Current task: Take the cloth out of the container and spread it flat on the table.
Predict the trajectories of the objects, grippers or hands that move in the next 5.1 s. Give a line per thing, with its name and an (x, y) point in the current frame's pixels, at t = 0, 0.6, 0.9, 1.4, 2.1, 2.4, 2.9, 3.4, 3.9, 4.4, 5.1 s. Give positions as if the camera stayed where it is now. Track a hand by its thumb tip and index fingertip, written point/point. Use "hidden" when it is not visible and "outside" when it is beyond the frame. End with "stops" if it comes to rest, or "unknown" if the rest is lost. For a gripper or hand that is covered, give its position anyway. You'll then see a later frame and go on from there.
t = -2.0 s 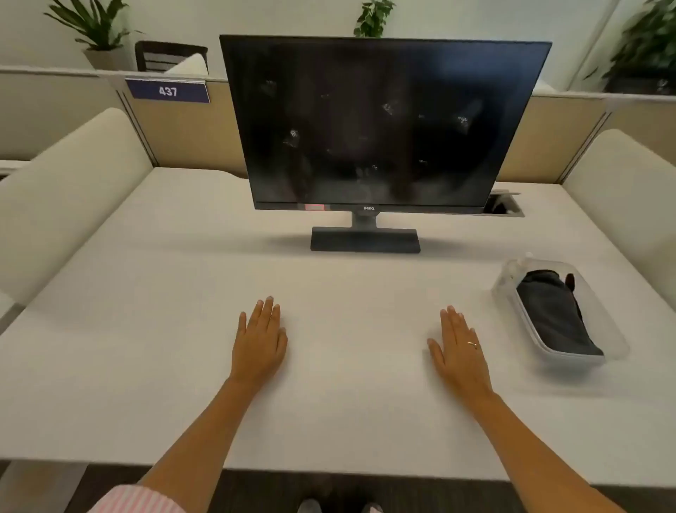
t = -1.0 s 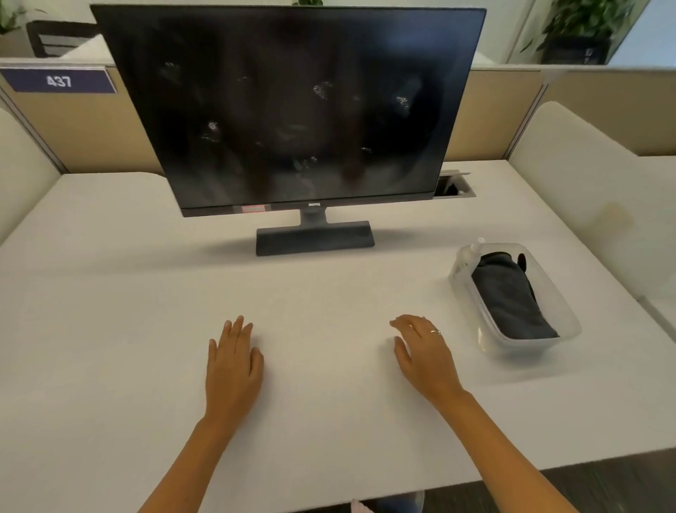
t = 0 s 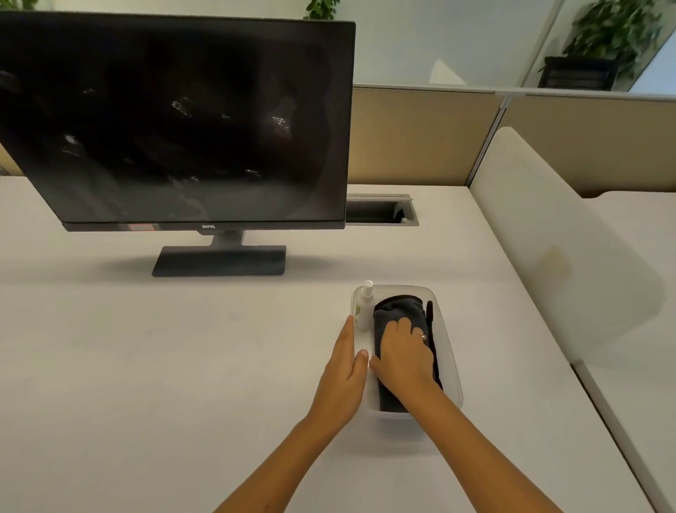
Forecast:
dark gray cloth with green lining: (401, 349) (412, 343) (429, 315) (310, 322) (143, 333) (103, 350) (136, 385) (138, 382) (148, 385) (112, 390) (186, 372)
left hand: (365, 348)/(351, 315) (370, 348)/(352, 316) (361, 323)/(346, 294) (293, 309)/(293, 306) (97, 282)/(111, 264) (50, 312)/(56, 294) (83, 385)/(89, 351) (92, 360)/(103, 330) (97, 369)/(107, 341) (84, 344)/(79, 310) (114, 374)/(108, 373)
right hand: (371, 352)/(391, 326) (411, 315)/(418, 312) (447, 288)/(447, 273) (344, 303)/(352, 283) (162, 375)/(152, 374) (164, 356)/(185, 323) (177, 392)/(194, 357) (178, 365)/(179, 326) (186, 364)/(201, 337) (104, 360)/(112, 342) (266, 323)/(271, 304)

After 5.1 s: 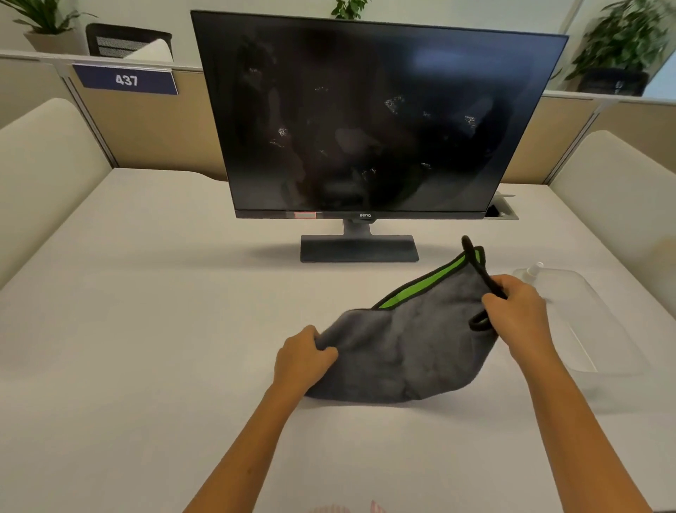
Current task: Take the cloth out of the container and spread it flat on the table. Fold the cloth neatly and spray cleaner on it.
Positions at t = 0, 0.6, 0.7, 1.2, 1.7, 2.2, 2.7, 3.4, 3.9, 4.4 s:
dark gray cloth with green lining: (407, 341) (364, 351) (364, 349) (368, 327) (368, 332) (367, 334) (364, 335) (366, 330) (373, 313) (365, 321)
left hand: (326, 345)/(317, 345) (276, 321)/(259, 303) (283, 317)/(271, 298) (282, 278)/(280, 277) (342, 332)/(329, 301) (322, 347)/(299, 329) (329, 351)/(311, 322) (371, 390)/(368, 372) (365, 308)/(361, 311) (345, 256)/(347, 249)
right hand: (487, 296)/(481, 280) (441, 332)/(442, 307) (439, 330)/(436, 308) (453, 281)/(446, 276) (393, 338)/(402, 315) (401, 349)/(409, 324) (449, 352)/(475, 339) (399, 376)/(394, 362) (407, 351)/(408, 339) (386, 332)/(382, 323)

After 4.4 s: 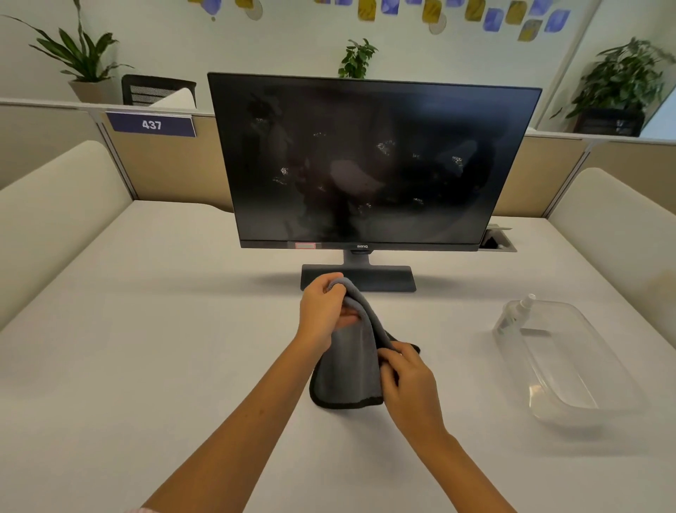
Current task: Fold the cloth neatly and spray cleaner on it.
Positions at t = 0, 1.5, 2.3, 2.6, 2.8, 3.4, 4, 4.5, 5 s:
dark gray cloth with green lining: (355, 349) (359, 394) stops
small white spray bottle: (515, 313) (515, 313) (515, 313) (515, 313) (515, 313) (515, 313) (523, 312) (556, 292) (436, 341)
left hand: (338, 285)/(341, 278) (316, 341)/(309, 332) (323, 384)/(320, 358) (349, 380)/(338, 350) (346, 383)/(329, 351) (385, 368)/(370, 337) (418, 379)/(391, 358) (411, 382)/(389, 360) (416, 358)/(419, 356)
right hand: (376, 360)/(373, 351) (391, 338)/(392, 326) (400, 381)/(404, 360) (357, 379)/(366, 352) (360, 374)/(379, 345) (450, 328)/(449, 318) (528, 299)/(522, 301) (577, 264)/(568, 262) (456, 310)/(439, 310)

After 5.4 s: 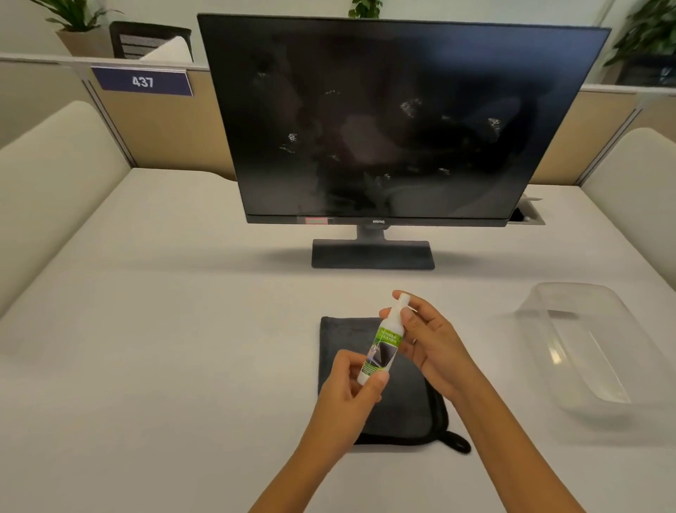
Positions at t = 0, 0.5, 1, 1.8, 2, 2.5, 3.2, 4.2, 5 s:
small white spray bottle: (386, 341) (351, 343) (375, 357) (363, 355) (364, 343) (389, 345) (364, 381) (360, 315) (378, 354)
left hand: (382, 368)/(370, 358) (353, 369)/(343, 364) (365, 381)/(372, 390) (348, 398)/(317, 345) (348, 397)/(317, 345) (347, 397)/(315, 346) (329, 406)/(304, 382) (352, 439)/(346, 408) (347, 435)/(341, 402)
right hand: (400, 313)/(391, 294) (364, 314)/(362, 292) (353, 348)/(365, 305) (361, 362)/(340, 327) (364, 349)/(347, 314) (387, 352)/(372, 318) (362, 386)/(342, 353) (357, 320)/(345, 289) (375, 365)/(358, 328)

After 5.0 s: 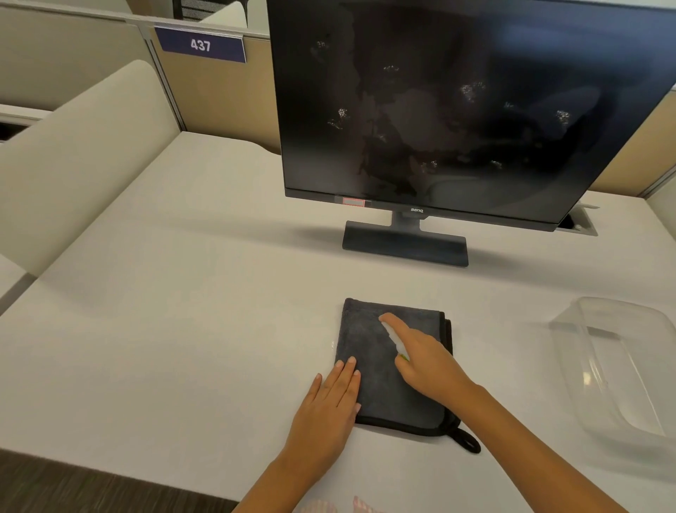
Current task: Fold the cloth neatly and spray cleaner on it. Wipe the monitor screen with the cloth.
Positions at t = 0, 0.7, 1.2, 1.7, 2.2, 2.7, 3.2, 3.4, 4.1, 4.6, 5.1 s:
dark gray cloth with green lining: (394, 366) (394, 366) (394, 366) (394, 366) (394, 366) (394, 366) (391, 367) (388, 367) (388, 353) (342, 309) (325, 235)
small white spray bottle: (398, 342) (394, 318) (411, 311) (422, 331) (430, 340) (518, 332) (519, 338) (519, 339) (518, 340) (518, 340) hidden
left hand: (358, 414)/(356, 382) (360, 413)/(358, 379) (358, 420)/(357, 382) (361, 420)/(360, 384) (354, 397)/(358, 384) (359, 370)/(358, 346) (352, 336)/(341, 318) (349, 328)/(335, 313) (368, 300)/(370, 300) (337, 241)/(341, 247) (264, 104)/(265, 97)
right hand: (394, 352)/(382, 313) (388, 327)/(380, 291) (405, 317)/(401, 284) (418, 340)/(406, 306) (413, 332)/(424, 310) (502, 320)/(515, 317) (495, 334)/(510, 328) (492, 336)/(521, 322) (427, 336)/(440, 318) (348, 267)/(343, 263) (328, 164)/(341, 166)

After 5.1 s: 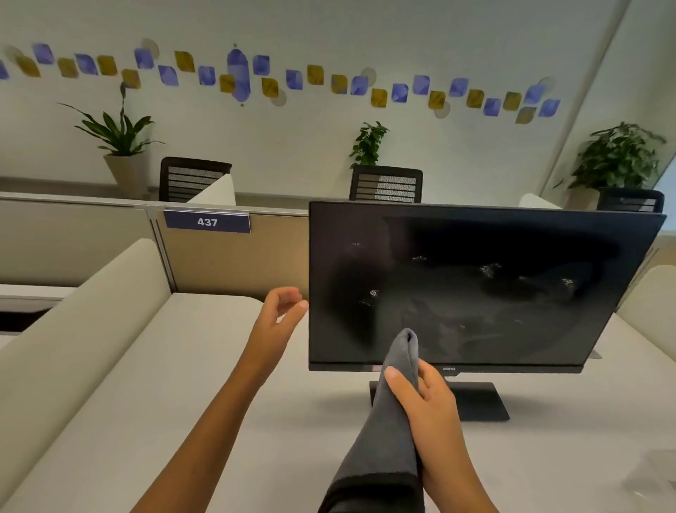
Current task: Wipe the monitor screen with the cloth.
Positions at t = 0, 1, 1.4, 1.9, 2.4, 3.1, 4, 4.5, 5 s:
dark gray cloth with green lining: (386, 439) (384, 312) (377, 295) (375, 300) (370, 294) (496, 283) (425, 331) (441, 275) (424, 319)
left hand: (305, 301)/(303, 292) (293, 260)/(321, 258) (291, 256)/(323, 254) (287, 257)/(322, 256) (288, 257)/(322, 258) (308, 263)/(316, 263) (306, 263)/(307, 262) stops
right hand: (390, 366)/(396, 359) (332, 302)/(335, 264) (330, 267)/(335, 237) (318, 276)/(324, 248) (317, 264)/(325, 236) (465, 252)/(483, 217) (385, 312)/(386, 280) (388, 249)/(395, 213) (381, 307)/(372, 276)

